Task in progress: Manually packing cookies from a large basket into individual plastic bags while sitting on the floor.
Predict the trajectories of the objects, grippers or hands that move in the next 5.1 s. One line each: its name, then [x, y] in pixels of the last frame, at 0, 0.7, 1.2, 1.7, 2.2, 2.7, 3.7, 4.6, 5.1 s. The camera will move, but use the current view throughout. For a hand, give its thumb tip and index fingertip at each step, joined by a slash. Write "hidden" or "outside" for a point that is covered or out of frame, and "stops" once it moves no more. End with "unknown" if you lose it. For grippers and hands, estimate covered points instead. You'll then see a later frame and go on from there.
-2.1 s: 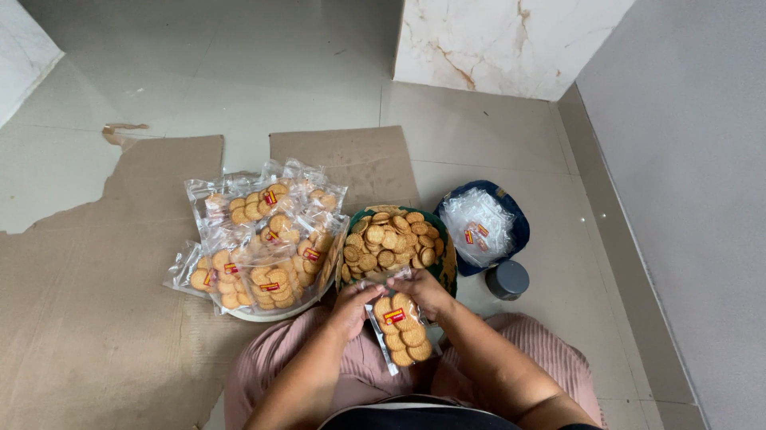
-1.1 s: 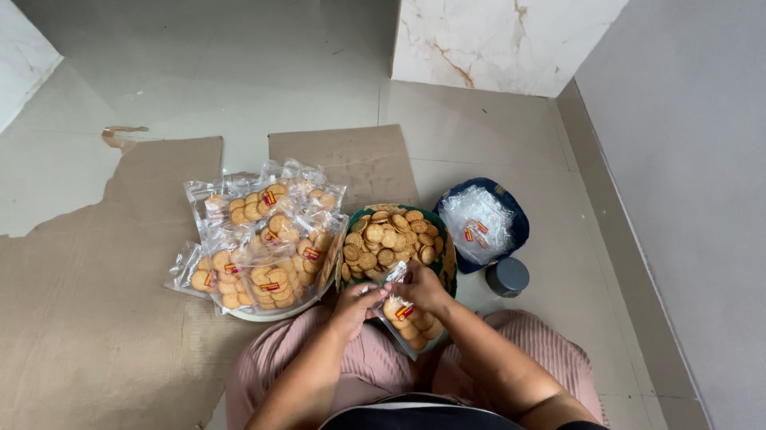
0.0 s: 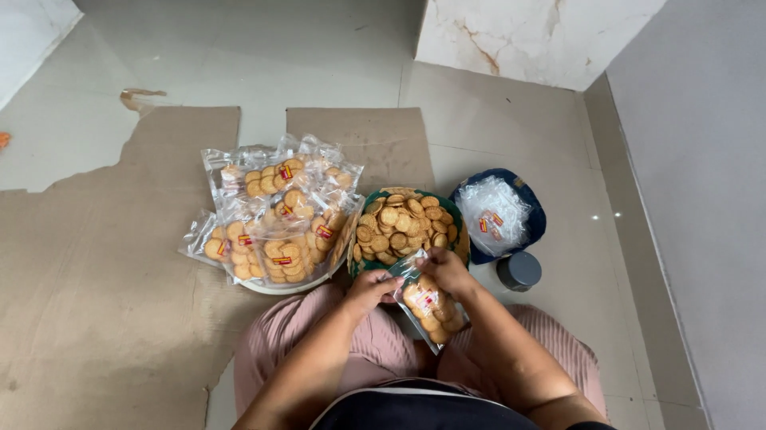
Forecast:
clear bag filled with cookies: [430, 306] [428, 306] [424, 299] [401, 215] [298, 187] [312, 195] [331, 236] stops
left hand: [401, 279]/[395, 284] [404, 279]/[398, 281] [401, 274]/[393, 279] [409, 286]/[409, 283] [408, 283]/[412, 279] [411, 283]/[416, 281] [416, 280]/[420, 278] [312, 277]/[304, 252] [322, 294]/[322, 282]
right hand: [414, 262]/[418, 267] [414, 265]/[422, 270] [425, 255]/[433, 262] [426, 203]/[428, 201] [328, 165]/[326, 164] [340, 166]/[341, 167] [482, 217]/[484, 211] [490, 264]/[494, 266] [484, 264]/[481, 258]

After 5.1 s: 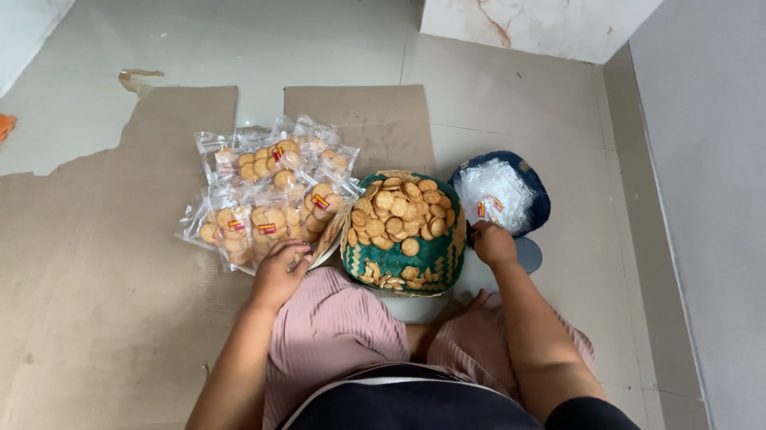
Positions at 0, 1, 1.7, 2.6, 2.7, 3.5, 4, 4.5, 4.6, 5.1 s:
clear zip bag with red label: [491, 203] [475, 188] [362, 263] [382, 290] [385, 293] [407, 284] [405, 281] [395, 281] [375, 257] [328, 238]
left hand: [308, 261]/[309, 249] [362, 280]/[362, 260] [318, 235]/[376, 231] [383, 286]/[398, 279] [388, 295]/[412, 277] [386, 301]/[405, 280] [393, 259]/[417, 272] [389, 259]/[408, 261] [355, 237]/[384, 239] [297, 225]/[329, 227]
right hand: [476, 235]/[474, 229] [497, 195]/[525, 177] [390, 293]/[388, 287] [409, 294]/[401, 287] [410, 299]/[410, 294] [439, 277]/[443, 276] [426, 272]/[431, 267] [413, 266]/[417, 255] [424, 236]/[429, 218] [429, 253]/[425, 245]

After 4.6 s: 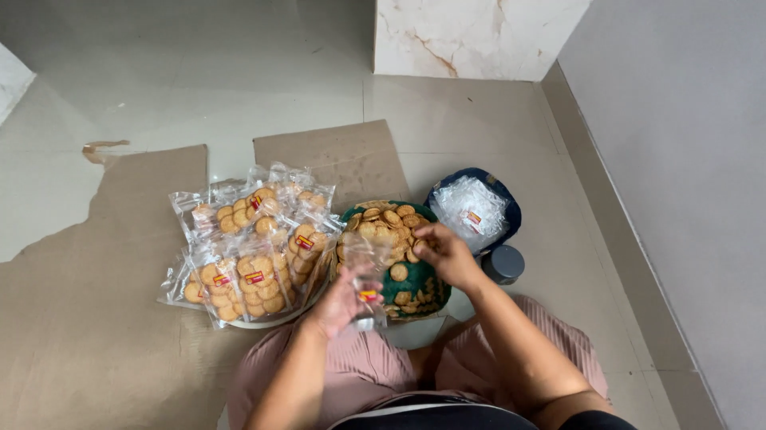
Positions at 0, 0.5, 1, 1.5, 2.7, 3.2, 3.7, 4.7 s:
clear zip bag with red label: [365, 281] [317, 268] [326, 275] [337, 284] [354, 299] [364, 264] [345, 248] [351, 254]
round golden cookie: hidden hidden hidden [403, 237] [351, 307] [353, 280] [325, 260] [328, 265]
round golden cookie: hidden hidden hidden hidden hidden hidden [397, 271] [412, 227]
left hand: [343, 263]/[371, 262] [284, 260]/[316, 257] [292, 263]/[330, 261] [310, 263]/[346, 269] [336, 273]/[368, 289] [359, 296]/[357, 280] [333, 273]/[336, 273] [333, 273]/[341, 275]
right hand: [410, 253]/[412, 235] [417, 270]/[411, 263] [380, 279]/[368, 268] [412, 243]/[416, 230] [370, 286]/[374, 271] [396, 248]/[401, 251] [398, 263]/[401, 260] [415, 234]/[423, 221]

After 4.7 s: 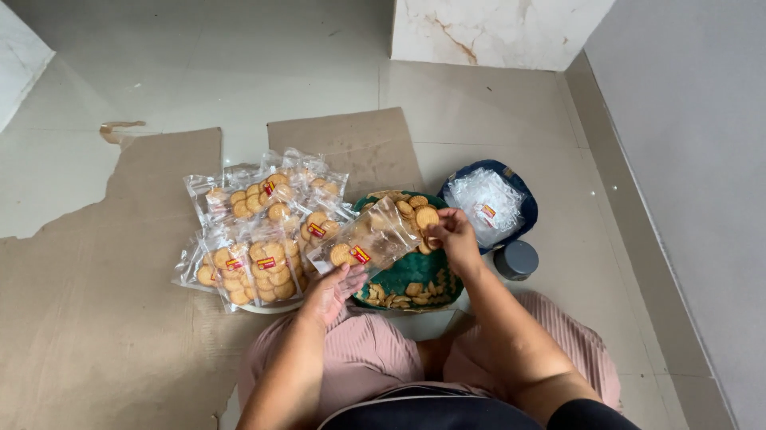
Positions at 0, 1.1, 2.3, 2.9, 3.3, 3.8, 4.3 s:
clear zip bag with red label: [364, 245] [370, 250] [374, 257] [374, 255] [374, 257] [373, 260] [392, 282]
round golden cookie: [341, 254] [348, 257] [354, 261] [354, 259] [353, 260] [353, 260] [373, 293]
round golden cookie: [427, 219] [409, 242] [396, 260] [389, 262] [383, 264] [368, 272] [393, 297]
left hand: [346, 263]/[354, 265] [352, 266]/[354, 270] [358, 271]/[357, 268] [358, 271]/[357, 269] [358, 270]/[359, 269] [354, 267]/[353, 268] [367, 274]/[378, 266]
right hand: [430, 226]/[438, 213] [415, 236]/[417, 229] [405, 271]/[392, 249] [404, 272]/[394, 249] [396, 275]/[391, 253] [400, 275]/[385, 266] [423, 284]/[405, 285]

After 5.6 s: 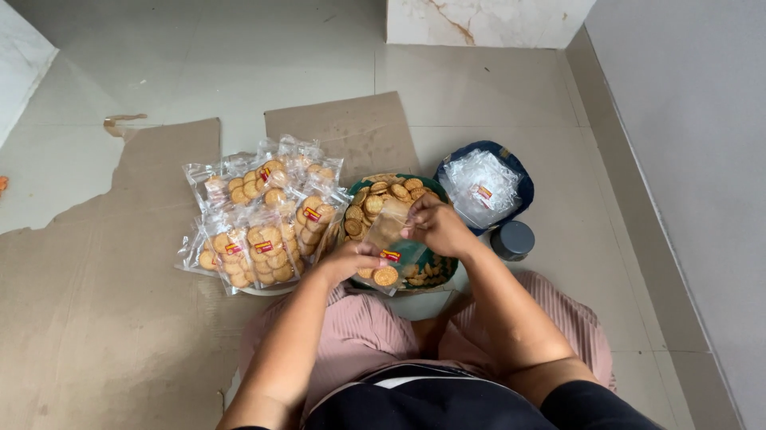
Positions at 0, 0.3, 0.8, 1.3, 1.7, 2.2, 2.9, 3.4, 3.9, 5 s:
clear zip bag with red label: [385, 247] [384, 229] [370, 232] [335, 223] [340, 221] [349, 220] [356, 227] [357, 229] [352, 236] [365, 244]
round golden cookie: [365, 270] [360, 238] [342, 246] [312, 237] [315, 234] [317, 232] [324, 237] [324, 237] [322, 239] [338, 247]
round golden cookie: [385, 276] [373, 253] [357, 263] [325, 252] [329, 251] [332, 248] [335, 254] [334, 256] [332, 258] [345, 267]
round golden cookie: hidden hidden hidden hidden hidden hidden [402, 200] [405, 208] [361, 240] [360, 249]
left hand: [386, 269]/[383, 263] [355, 244]/[350, 231] [354, 251]/[350, 244] [308, 238]/[317, 235] [314, 237]/[320, 234] [313, 231]/[322, 228] [325, 236]/[332, 233] [326, 237]/[326, 233] [336, 241]/[331, 232] [355, 258]/[345, 246]
right hand: [404, 236]/[408, 231] [413, 217]/[419, 218] [397, 216]/[401, 222] [419, 220]/[417, 214] [379, 234]/[390, 227] [392, 218]/[390, 198] [411, 205]/[416, 191] [414, 208]/[411, 194] [384, 241]/[384, 222] [375, 259]/[374, 244]

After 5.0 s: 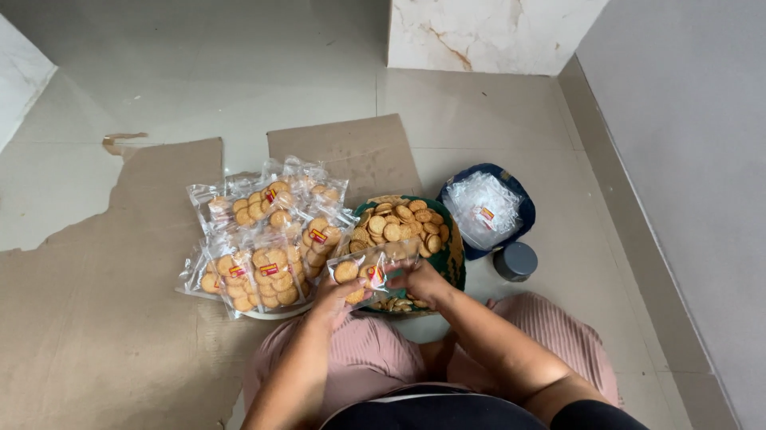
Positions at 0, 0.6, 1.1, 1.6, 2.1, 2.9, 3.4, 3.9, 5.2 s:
clear zip bag with red label: [373, 270] [371, 275] [371, 275] [366, 272] [342, 247] [353, 256] [353, 255] [367, 265] [375, 277]
round golden cookie: [346, 272] [341, 275] [339, 275] [335, 276] [310, 264] [317, 269] [317, 268] [330, 273] [341, 278]
round golden cookie: [353, 293] [350, 295] [349, 297] [348, 297] [329, 280] [334, 286] [334, 285] [344, 292] [353, 299]
round golden cookie: [370, 275] [365, 271] [363, 273] [356, 267] [325, 252] [334, 259] [333, 259] [349, 265] [362, 274]
round golden cookie: hidden hidden hidden hidden hidden hidden [422, 248] [430, 238] [389, 287]
left hand: [363, 284]/[353, 271] [343, 268]/[349, 273] [341, 264]/[352, 269] [352, 278]/[349, 274] [319, 259]/[326, 258] [327, 266]/[333, 265] [327, 264]/[331, 263] [342, 272]/[344, 270] [357, 282]/[355, 278]
right hand: [384, 285]/[383, 270] [387, 284]/[383, 271] [387, 284]/[381, 271] [396, 287]/[375, 269] [406, 265]/[406, 259] [390, 271]/[388, 265] [425, 248]/[431, 239] [435, 243]/[443, 232] [402, 290]/[392, 275]

